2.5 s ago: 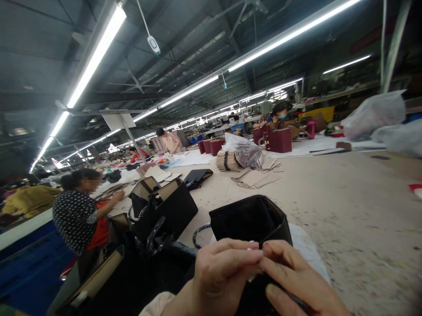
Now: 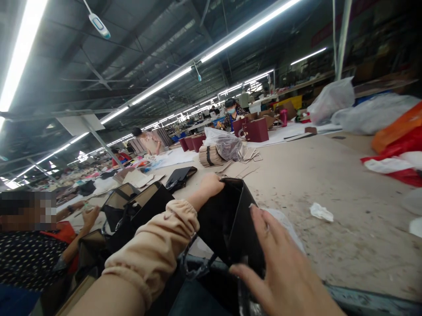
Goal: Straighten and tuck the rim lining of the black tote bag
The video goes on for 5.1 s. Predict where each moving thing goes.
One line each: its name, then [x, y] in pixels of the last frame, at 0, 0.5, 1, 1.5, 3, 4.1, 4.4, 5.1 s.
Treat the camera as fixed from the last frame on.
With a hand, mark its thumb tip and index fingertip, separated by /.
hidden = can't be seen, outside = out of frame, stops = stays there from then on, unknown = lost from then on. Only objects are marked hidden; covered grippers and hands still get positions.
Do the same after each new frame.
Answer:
black tote bag: [232, 230] [243, 224] [239, 216] [243, 223] [242, 223] [241, 222] [241, 222] [237, 217]
left hand: [224, 185]/[221, 189] [212, 198]/[209, 195] [230, 192]/[233, 171] [218, 198]/[224, 185] [251, 194]/[244, 198] [251, 192]/[242, 196] [247, 191]/[240, 195] [242, 187]/[234, 193]
right hand: [241, 256]/[252, 209] [290, 214]/[295, 180] [275, 208]/[272, 194] [275, 198]/[281, 206] [265, 194]/[264, 198] [258, 192]/[259, 194] [258, 191]/[260, 195] [256, 191]/[257, 187]

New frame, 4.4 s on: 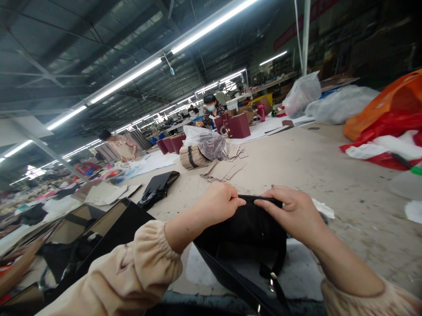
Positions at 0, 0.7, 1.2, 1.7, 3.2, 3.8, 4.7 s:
black tote bag: [243, 248] [236, 242] [235, 247] [238, 244] [250, 248] stops
left hand: [244, 201]/[235, 207] [236, 196]/[228, 206] [236, 200]/[227, 207] [225, 198]/[216, 206] unknown
right hand: [259, 200]/[260, 204] [256, 201]/[254, 194] [247, 198]/[248, 202] [250, 196]/[254, 201] [253, 197]/[259, 205] [254, 198]/[259, 207] [245, 197]/[246, 199]

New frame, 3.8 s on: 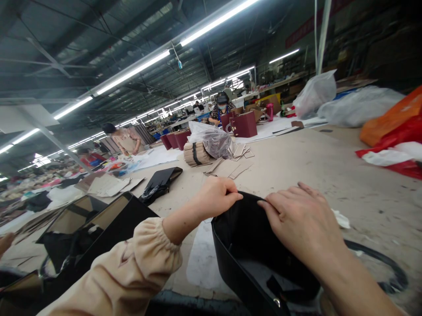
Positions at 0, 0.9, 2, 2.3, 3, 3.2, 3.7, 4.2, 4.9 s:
black tote bag: [260, 255] [260, 258] outside [303, 284] [297, 276] [296, 275] [295, 274] [294, 271] [300, 271]
left hand: [241, 196]/[236, 201] [239, 198]/[235, 202] [264, 214]/[266, 203] [278, 205]/[279, 200] [285, 196]/[275, 197] [284, 197]/[277, 197] [284, 196]/[275, 198] [286, 196]/[278, 197] [273, 208]/[269, 209]
right hand: [266, 202]/[271, 211] [256, 200]/[257, 202] [298, 222]/[325, 247] [305, 216]/[327, 238] [303, 215]/[328, 237] [298, 216]/[324, 236] [290, 210]/[303, 219] [297, 206]/[314, 226] [308, 205]/[328, 225]

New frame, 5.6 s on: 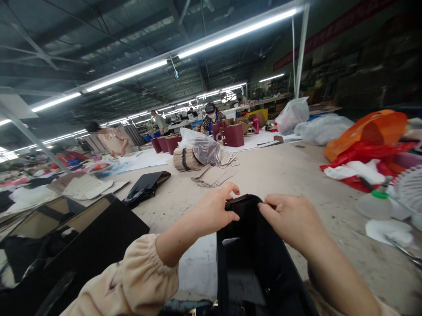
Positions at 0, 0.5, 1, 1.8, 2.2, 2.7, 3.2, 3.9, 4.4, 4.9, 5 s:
black tote bag: [254, 262] [249, 261] [248, 260] [253, 264] [256, 273] [242, 293] [226, 305] [218, 288] stops
left hand: [238, 217]/[240, 198] [245, 202]/[238, 206] [245, 199]/[237, 205] [242, 196]/[235, 200] [239, 197]/[233, 200] [221, 205]/[214, 208] [196, 237]/[195, 243] [200, 237]/[193, 250] [196, 247]/[195, 239] [197, 244]/[184, 256] [197, 245]/[184, 256]
right hand: [263, 204]/[271, 220] [259, 207]/[270, 221] [255, 207]/[265, 222] unknown

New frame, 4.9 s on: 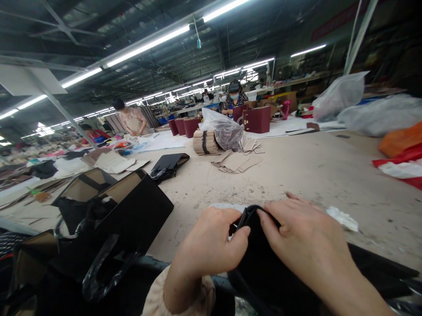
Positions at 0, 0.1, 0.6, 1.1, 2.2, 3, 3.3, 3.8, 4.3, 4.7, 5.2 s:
black tote bag: [274, 276] [273, 276] [282, 275] [278, 276] [280, 273] [275, 277] [277, 276] [277, 275] [280, 282] [284, 292] outside
left hand: [246, 229]/[234, 239] [246, 230]/[234, 239] [241, 231]/[232, 240] [241, 229]/[233, 239] [241, 231]/[234, 240] [244, 233]/[233, 238] [242, 230]/[239, 237] [243, 228]/[247, 234] [247, 230]/[246, 233] [228, 247]/[227, 227] [213, 236]/[238, 216]
right hand: [265, 212]/[265, 217] [266, 211]/[261, 209] [267, 213]/[257, 215] [262, 210]/[254, 212] [256, 211]/[252, 210] [258, 210]/[257, 224] [258, 210]/[254, 214] [259, 210]/[250, 212] [256, 210]/[254, 218] [256, 209]/[256, 218] [273, 225]/[280, 234]

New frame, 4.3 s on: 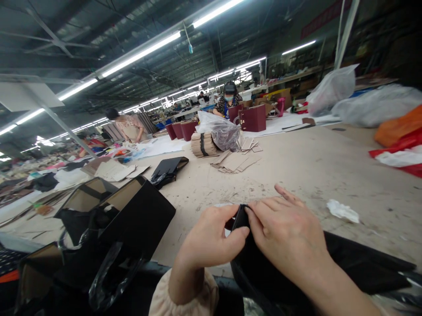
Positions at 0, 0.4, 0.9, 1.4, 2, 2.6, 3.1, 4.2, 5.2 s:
black tote bag: [280, 276] [286, 287] outside outside [254, 275] [247, 272] [246, 270] [244, 268] [255, 261]
left hand: [246, 228]/[246, 231] [228, 246]/[228, 227] [214, 237]/[237, 215] [233, 218]/[243, 212] [240, 211]/[238, 207] [233, 209]/[231, 208] [234, 210]/[230, 216] [238, 216]/[239, 204] [247, 210]/[244, 201]
right hand: [254, 208]/[254, 216] [254, 207]/[255, 216] [271, 221]/[279, 230] [286, 219]/[295, 237] [270, 210]/[284, 225] [267, 209]/[281, 224] [266, 208]/[276, 222] [262, 208]/[274, 221] [267, 204]/[279, 218]

